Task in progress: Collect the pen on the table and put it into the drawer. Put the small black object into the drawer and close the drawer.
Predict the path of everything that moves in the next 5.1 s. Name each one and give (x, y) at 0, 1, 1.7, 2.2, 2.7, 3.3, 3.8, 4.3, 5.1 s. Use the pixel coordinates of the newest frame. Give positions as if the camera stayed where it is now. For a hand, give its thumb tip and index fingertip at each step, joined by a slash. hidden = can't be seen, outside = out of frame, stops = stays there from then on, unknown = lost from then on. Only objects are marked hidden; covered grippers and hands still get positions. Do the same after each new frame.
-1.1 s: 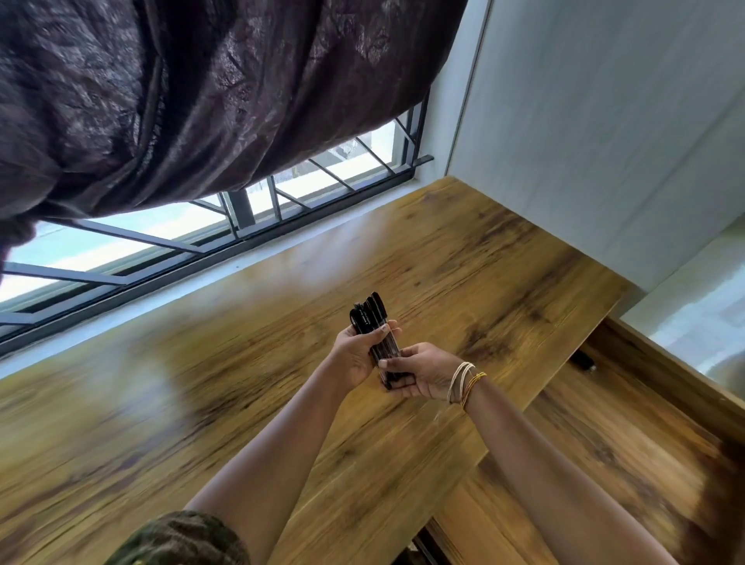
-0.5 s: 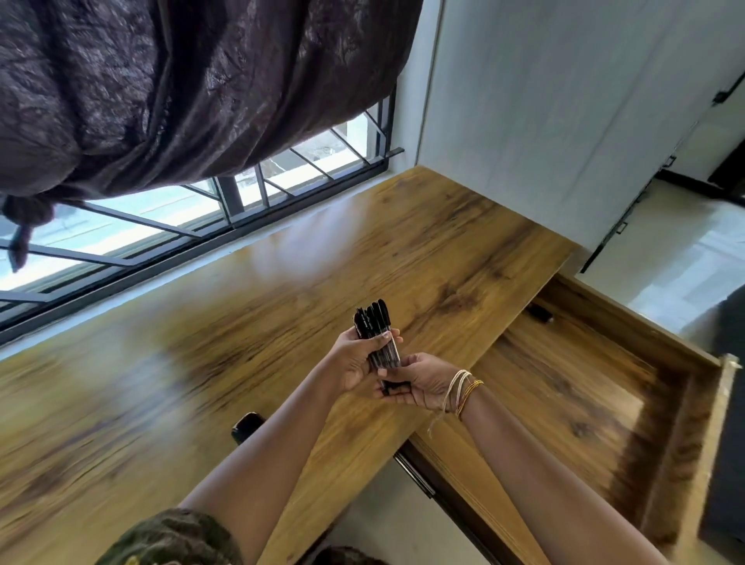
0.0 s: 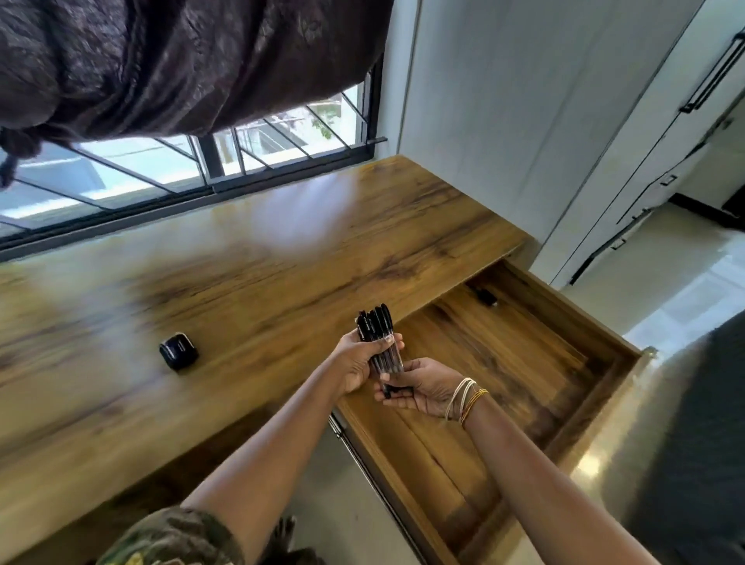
bunch of black pens: (383, 347) (378, 394) (357, 382) (357, 381) (357, 384) hidden hidden hidden (362, 386)
small black earbud case: (178, 352) (178, 352) (178, 352) (178, 352) (178, 352) (178, 352) (178, 352) (175, 346) (371, 373)
left hand: (393, 342)/(391, 333) (350, 402)/(334, 372) (356, 421)/(319, 357) (358, 421)/(320, 357) (358, 421)/(320, 356) (253, 403)/(236, 381) (224, 407)/(178, 377) (225, 409)/(176, 376) (331, 405)/(296, 365)
right hand: (381, 380)/(376, 381) (388, 422)/(388, 424) (360, 409)/(365, 402) (366, 404)/(386, 380) (374, 415)/(394, 391) (320, 380)/(317, 378) (192, 368)/(214, 345) (160, 361)/(176, 338) (372, 375)/(366, 369)

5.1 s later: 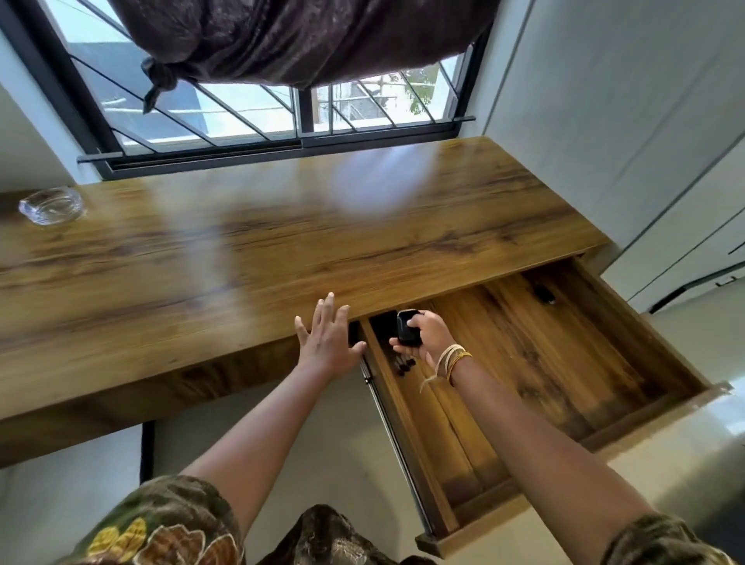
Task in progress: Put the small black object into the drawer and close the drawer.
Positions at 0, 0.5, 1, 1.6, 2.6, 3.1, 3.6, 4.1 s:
small black earbud case: (409, 327) (425, 398) (425, 397) (428, 396) (428, 396) (428, 396) (428, 396) hidden
wooden desk drawer: (524, 375) (524, 375) (524, 375) (524, 375) (523, 386) (506, 367) (485, 315) (466, 302)
left hand: (367, 345)/(343, 303) (395, 387)/(358, 318) (392, 389)/(354, 318) (393, 380)/(394, 320) (538, 494)/(510, 488) (527, 486)/(507, 457) (472, 406)/(463, 370) (432, 328)/(420, 284)
right hand: (409, 329)/(404, 324) (415, 392)/(438, 396) (427, 394)/(437, 399) (525, 424)/(520, 418) (556, 488)/(545, 473) (534, 438)/(539, 435) (503, 372)/(512, 376) (474, 307)/(478, 319)

